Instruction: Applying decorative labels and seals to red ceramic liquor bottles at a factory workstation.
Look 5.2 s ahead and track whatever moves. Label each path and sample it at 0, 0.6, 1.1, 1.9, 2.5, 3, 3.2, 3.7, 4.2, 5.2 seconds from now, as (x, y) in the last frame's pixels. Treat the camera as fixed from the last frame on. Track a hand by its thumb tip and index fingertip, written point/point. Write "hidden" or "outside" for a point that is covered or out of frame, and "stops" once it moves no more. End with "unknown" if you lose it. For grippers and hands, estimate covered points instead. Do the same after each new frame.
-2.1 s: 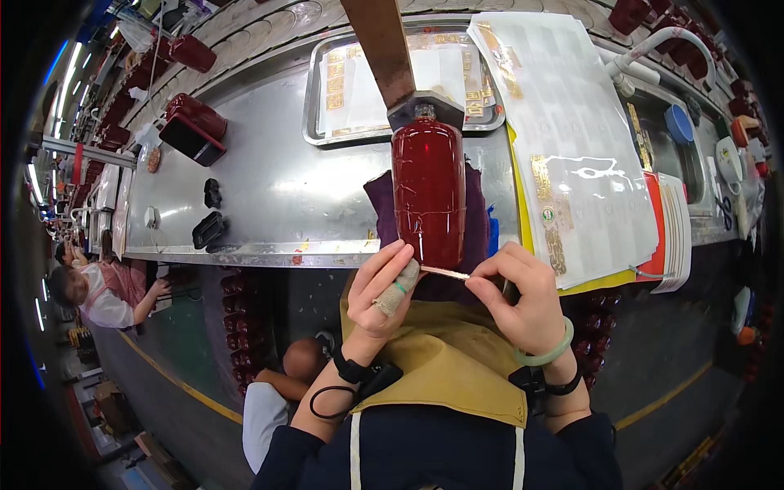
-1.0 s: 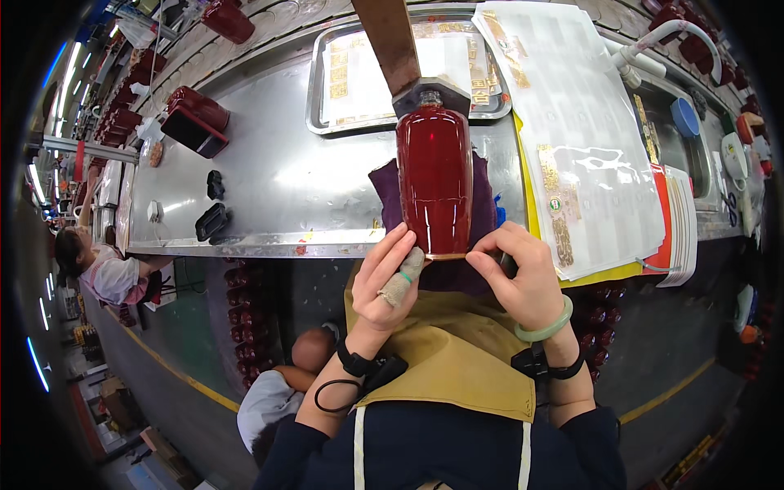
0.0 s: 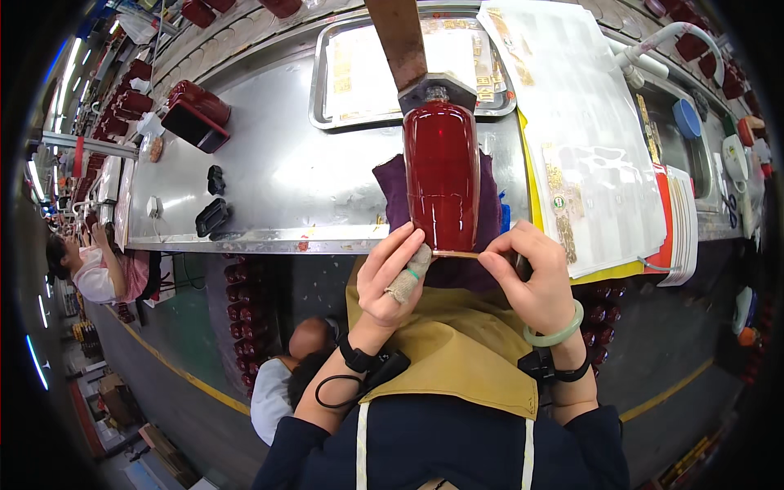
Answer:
dark green scraper card: (522, 265) (521, 261) (519, 259) (517, 257) (520, 261) (514, 259) (511, 260) (509, 259) (498, 252) (492, 252)
left hand: (425, 247)/(422, 246) (438, 250)/(434, 257) (432, 252)/(428, 255) (434, 250)/(439, 250) (430, 249)/(427, 244) (433, 249)/(435, 248) (430, 247)/(425, 241) (431, 251)/(429, 245) (433, 250)/(423, 237) (432, 251)/(422, 237)

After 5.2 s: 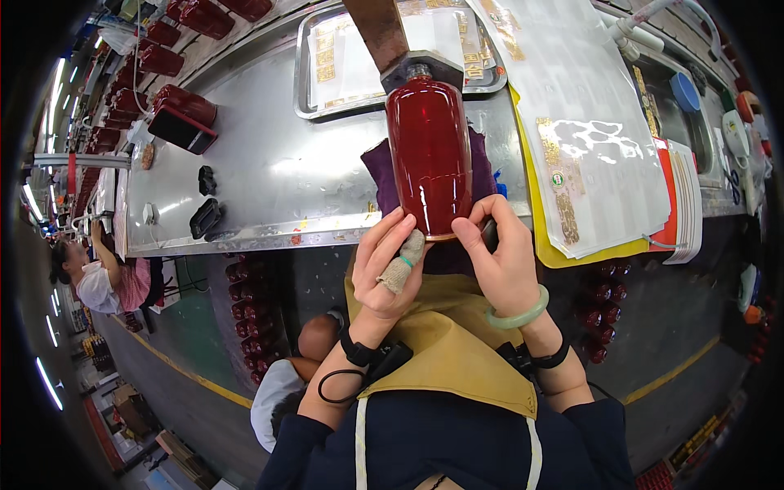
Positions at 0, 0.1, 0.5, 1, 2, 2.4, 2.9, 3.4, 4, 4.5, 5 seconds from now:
dark green scraper card: (489, 234) (485, 235) (492, 233) (490, 234) (528, 231) (544, 197) (557, 203) (528, 224) (515, 242) (477, 252) (476, 254)
right hand: (451, 224)/(474, 226) (453, 222)/(472, 225) (453, 225)/(474, 224) (452, 228)/(473, 224) (531, 190)/(514, 203) (553, 164)/(528, 170) (570, 177)/(554, 161) (545, 205)/(538, 190) (519, 222)/(518, 206) (476, 232)/(478, 218) (475, 233)/(477, 221)

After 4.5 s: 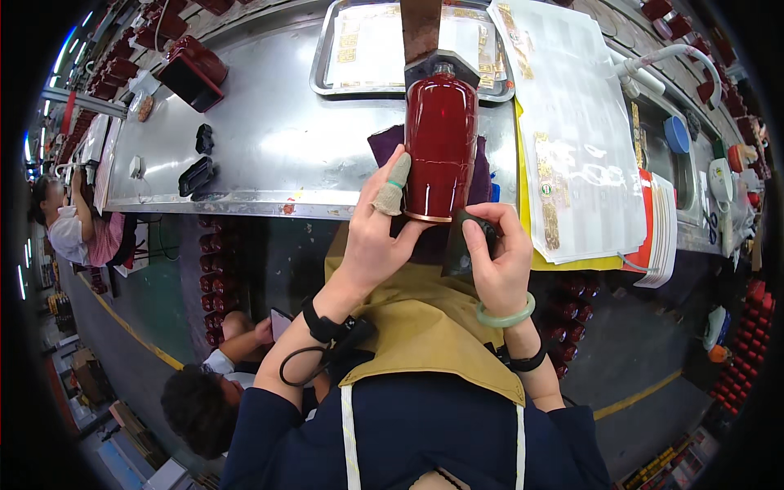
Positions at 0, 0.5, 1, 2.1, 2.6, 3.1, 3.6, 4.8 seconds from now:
dark green scraper card: (467, 244) (465, 246) (470, 245) (462, 245) (462, 244) (462, 245) (483, 239) (536, 199)
left hand: (429, 217)/(416, 157) (427, 216)/(414, 156) (438, 222)/(461, 187) (429, 221)/(440, 181) (432, 216)/(436, 177) (420, 221)/(403, 168) (416, 216)/(409, 179) (445, 228)/(462, 201)
right hand: (468, 225)/(472, 212) (467, 225)/(470, 215) (465, 226)/(470, 214) (464, 225)/(467, 215) (464, 225)/(468, 215) (465, 225)/(468, 215) (484, 222)/(490, 215) (542, 190)/(538, 180)

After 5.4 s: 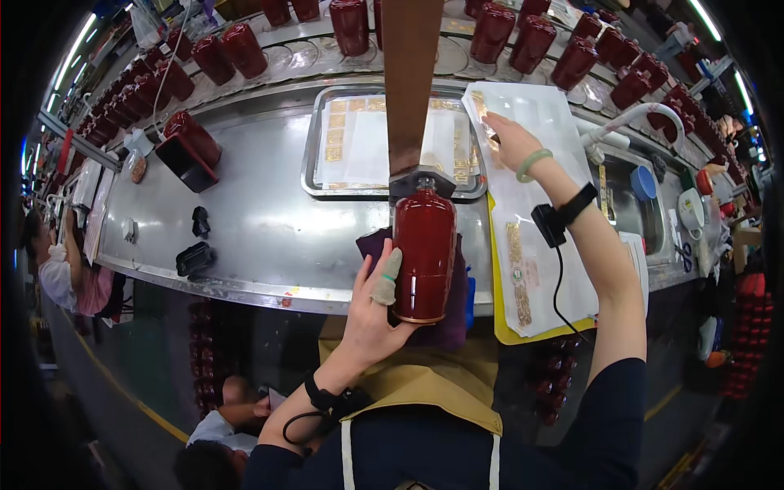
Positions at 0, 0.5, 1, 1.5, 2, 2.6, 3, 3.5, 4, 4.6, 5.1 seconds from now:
dark green scraper card: (495, 138) hidden hidden hidden (465, 144) (468, 236) (471, 199) (474, 222) (473, 226) (473, 252) (481, 252)
gold Chinese-character logo decal: hidden hidden hidden hidden (460, 175) (432, 258) (432, 242) (428, 247) (428, 249) (429, 260) (437, 248)
long ornate gold decal strip: (486, 122) (521, 163) (513, 157) stops
left hand: (427, 313)/(398, 249) (426, 317)/(399, 244) (419, 315)/(395, 246) (417, 315)/(393, 249) (428, 316)/(399, 245) (429, 282)/(392, 206) (428, 263)/(395, 206) (424, 265)/(394, 209) (425, 266)/(398, 215) (417, 247)/(395, 206) (421, 243)/(404, 206)
right hand: (494, 143)/(484, 121) (520, 164)/(514, 155) (462, 149)/(461, 141) (428, 168)/(438, 156) (452, 150)/(451, 145) (433, 247)/(436, 234) (430, 205)/(434, 187) (432, 216)/(440, 202) (435, 220)/(441, 205) (437, 247)/(453, 208) (447, 246)/(459, 210)

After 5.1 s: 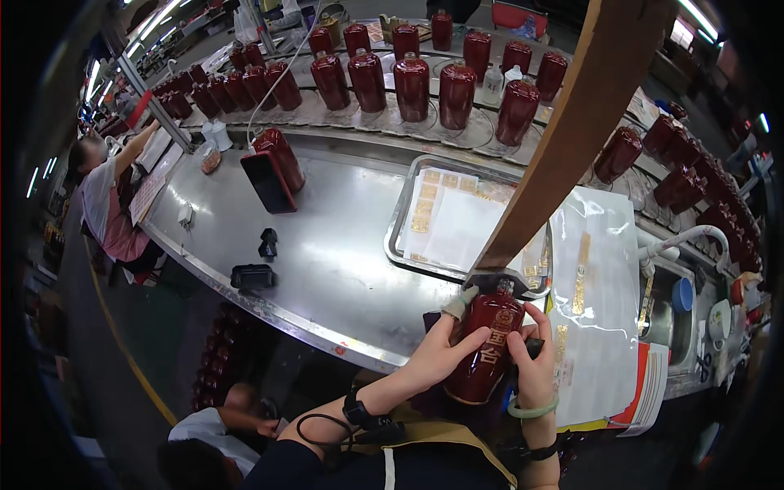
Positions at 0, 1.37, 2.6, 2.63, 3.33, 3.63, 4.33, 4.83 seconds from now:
dark green scraper card: (533, 348) (531, 348) (528, 351) (527, 351) (528, 350) (529, 350) (532, 336) (541, 299)
left hand: (486, 331)/(476, 291) (481, 329)/(472, 292) (481, 330)/(468, 292) (481, 330)/(469, 292) (485, 333)/(469, 293) (488, 330)/(471, 292) (491, 315)/(478, 285) (497, 342)/(474, 290)

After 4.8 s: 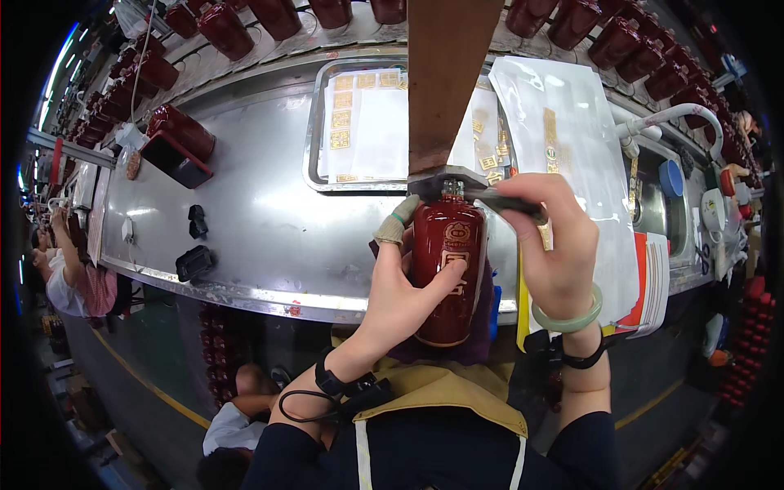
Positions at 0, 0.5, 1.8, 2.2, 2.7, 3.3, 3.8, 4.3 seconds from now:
dark green scraper card: (505, 202) (426, 180) (509, 194) (483, 251) (504, 256) (449, 310) (424, 249) (496, 192)
gold Chinese-character logo decal: (456, 257) (456, 258) (453, 259) (452, 257) (454, 253) (455, 253) (447, 273) (453, 258)
left hand: (461, 264)/(419, 203) (462, 263)/(423, 203) (423, 223)/(415, 197) (436, 241)/(416, 199) (442, 269)/(416, 212) (407, 253)/(415, 216) (373, 261)/(389, 218) (404, 319)/(417, 245)
right hand: (506, 221)/(503, 183) (480, 203)/(445, 169) (511, 205)/(507, 180) (500, 243)/(492, 223) (513, 250)/(509, 225) (472, 335)/(454, 325) (446, 260)/(441, 239) (496, 215)/(498, 193)

